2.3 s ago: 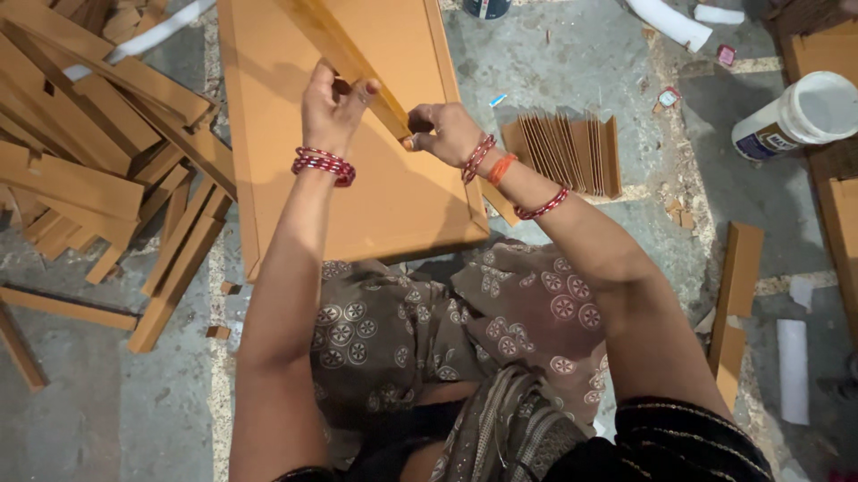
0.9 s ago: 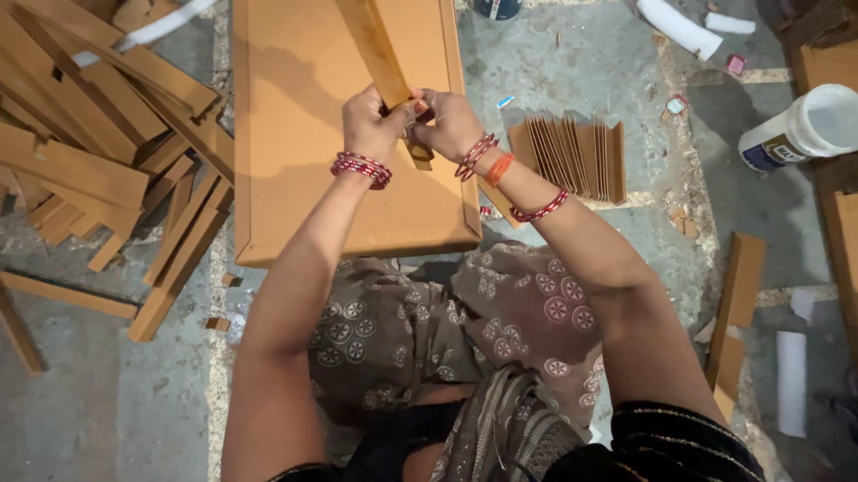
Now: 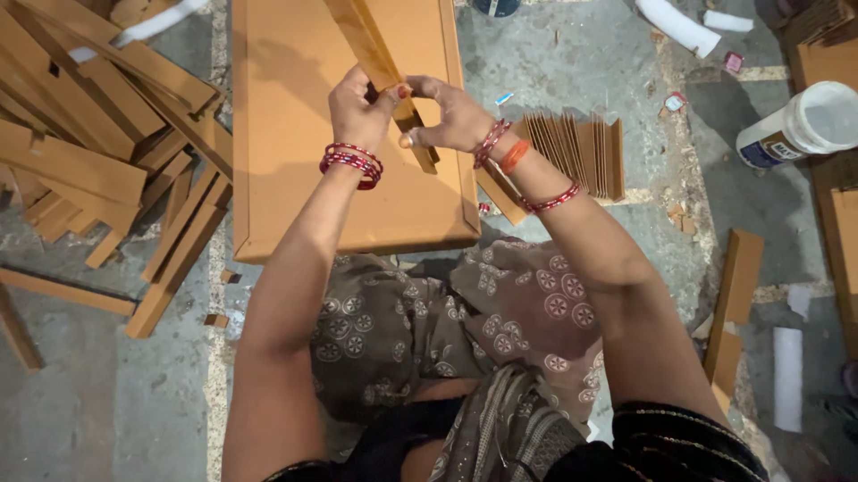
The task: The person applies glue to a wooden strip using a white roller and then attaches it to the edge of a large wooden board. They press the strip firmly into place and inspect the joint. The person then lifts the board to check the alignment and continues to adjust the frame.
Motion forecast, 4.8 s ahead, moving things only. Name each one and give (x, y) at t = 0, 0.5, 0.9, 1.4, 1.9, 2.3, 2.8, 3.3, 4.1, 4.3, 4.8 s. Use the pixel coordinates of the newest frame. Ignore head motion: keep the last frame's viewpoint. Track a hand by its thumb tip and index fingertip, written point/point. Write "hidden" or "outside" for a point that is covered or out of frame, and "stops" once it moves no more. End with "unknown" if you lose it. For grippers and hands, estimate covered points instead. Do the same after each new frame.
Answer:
long brown L-shaped edge strip: (377, 64) (383, 69) (357, 69) (401, 89) (381, 101) (402, 109) (395, 119) (375, 82) (262, 104) (193, 111) (182, 159)
left hand: (397, 88)/(393, 78) (399, 97)/(380, 66) (372, 76)/(368, 61) (395, 114)/(370, 43) (370, 72)/(360, 67) (384, 87)/(380, 76) (364, 76)/(349, 74) (332, 110)/(276, 56) (254, 119)/(265, 112) (191, 127)/(200, 125) (178, 164)/(171, 150)
right hand: (406, 139)/(408, 84) (418, 120)/(440, 114) (403, 137)/(396, 74) (411, 116)/(441, 110) (393, 135)/(388, 92) (392, 108)/(401, 97) (390, 117)/(400, 107) (374, 55)/(396, 69) (319, 71)/(320, 57) (306, 101)/(308, 79) (332, 150)/(330, 118)

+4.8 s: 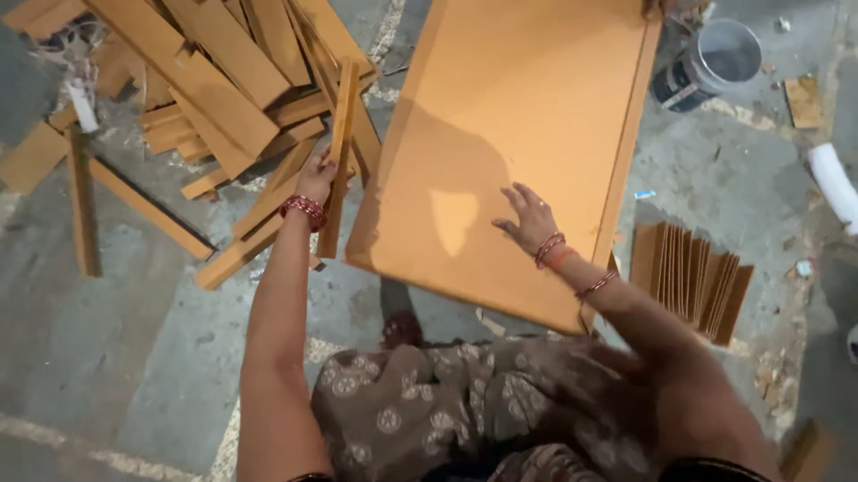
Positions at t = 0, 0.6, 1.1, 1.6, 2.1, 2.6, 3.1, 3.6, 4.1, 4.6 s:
long brown L-shaped edge strip: (339, 158) (386, 152) (393, 165) (393, 157) (396, 153) (394, 156) (395, 154) hidden hidden hidden
left hand: (335, 164)/(332, 145) (386, 148)/(384, 144) (394, 161)/(395, 154) (390, 157)/(391, 145) (391, 157)/(391, 139) (397, 152)/(401, 141) (390, 144)/(399, 152) (407, 155)/(400, 161) (409, 156)/(398, 167) (399, 184)/(378, 197)
right hand: (497, 221)/(508, 189) (514, 211)/(533, 188) (529, 211)/(539, 188) (529, 211)/(538, 194) stops

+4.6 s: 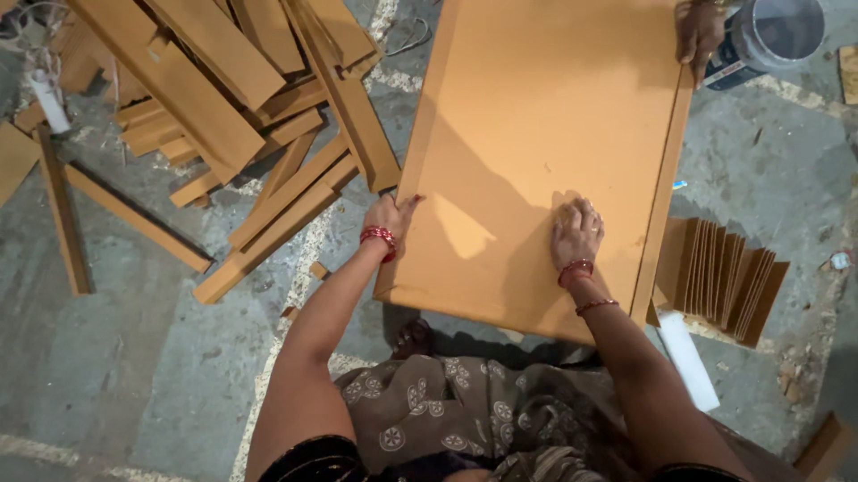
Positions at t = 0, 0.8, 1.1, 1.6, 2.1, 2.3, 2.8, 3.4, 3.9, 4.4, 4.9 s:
left hand: (419, 199)/(395, 210) (424, 121)/(408, 134) (435, 70)/(420, 96) (438, 71)/(422, 95) (415, 165)/(399, 160) (396, 205)/(386, 201) (380, 210)/(372, 224) (378, 191)/(367, 218) (399, 161)/(382, 190) (421, 97)/(400, 130) (433, 91)/(411, 103)
right hand: (557, 221)/(568, 206) (555, 228)/(571, 210) (554, 229)/(568, 215) (550, 232)/(564, 216) (545, 233)/(559, 218) (542, 232)/(558, 215) (663, 244)/(657, 244) (621, 265)/(615, 281) (631, 234)/(633, 240) (653, 166)/(642, 184) (656, 162)/(648, 176)

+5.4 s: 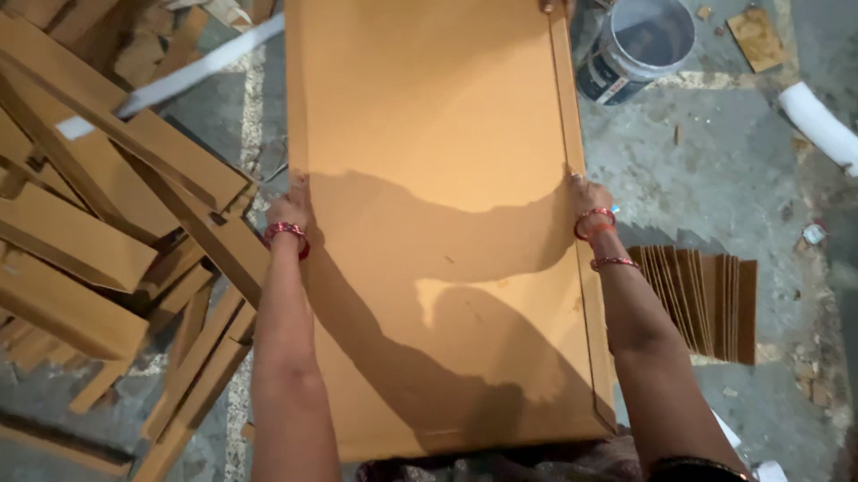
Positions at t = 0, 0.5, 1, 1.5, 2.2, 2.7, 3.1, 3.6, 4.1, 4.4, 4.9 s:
left hand: (302, 180)/(295, 200) (299, 239)/(291, 253) (277, 342)/(284, 360) (280, 348)/(286, 364) (283, 347)/(286, 367) (287, 305)/(271, 315) (290, 207)/(273, 230) (287, 182)/(283, 211) (290, 223)/(257, 235) (284, 316)/(261, 325) (265, 384)/(271, 389)
right hand: (573, 172)/(576, 189) (564, 236)/(559, 224) (573, 307)/(568, 311) (572, 317)/(566, 302) (584, 342)/(585, 345) (561, 271)/(573, 267) (558, 191)/(570, 196) (573, 167)/(582, 196) (558, 218)/(559, 223) (567, 295)/(579, 302) (586, 349)/(587, 360)

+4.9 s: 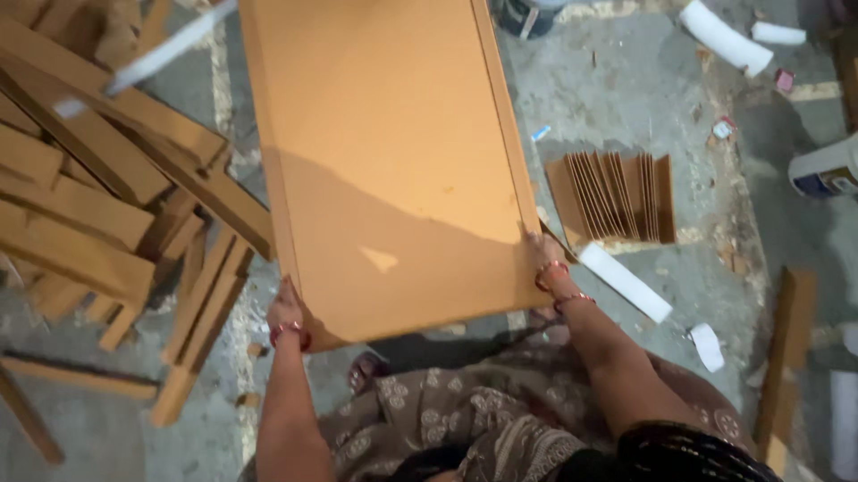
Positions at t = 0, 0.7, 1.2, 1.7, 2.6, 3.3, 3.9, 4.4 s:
left hand: (285, 274)/(290, 288) (295, 251)/(289, 274) (286, 153)/(274, 173) (293, 137)/(279, 153) (303, 277)/(287, 287) (307, 173)/(271, 158) (322, 160)/(298, 136) (355, 269)/(333, 241)
right hand: (528, 227)/(533, 241) (518, 209)/(526, 210) (508, 115)/(518, 114) (505, 108)/(514, 107) (516, 222)/(535, 220) (508, 150)/(535, 143) (487, 133)/(497, 105) (489, 235)/(501, 202)

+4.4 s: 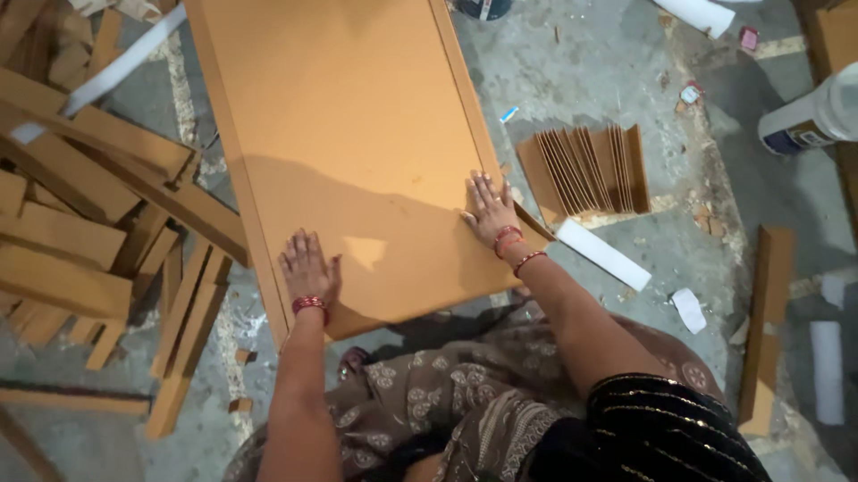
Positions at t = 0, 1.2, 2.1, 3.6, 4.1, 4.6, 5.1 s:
left hand: (335, 258)/(311, 232) (350, 116)/(322, 98) (411, 273)/(395, 240) (333, 273)/(305, 258) (368, 258)/(346, 235) (350, 248)/(327, 224) (353, 251)/(332, 226)
right hand: (464, 213)/(474, 180) (423, 105)/(432, 77) (411, 278)/(399, 237) (454, 230)/(470, 198) (403, 276)/(401, 240) (404, 285)/(406, 260) (442, 193)/(457, 156)

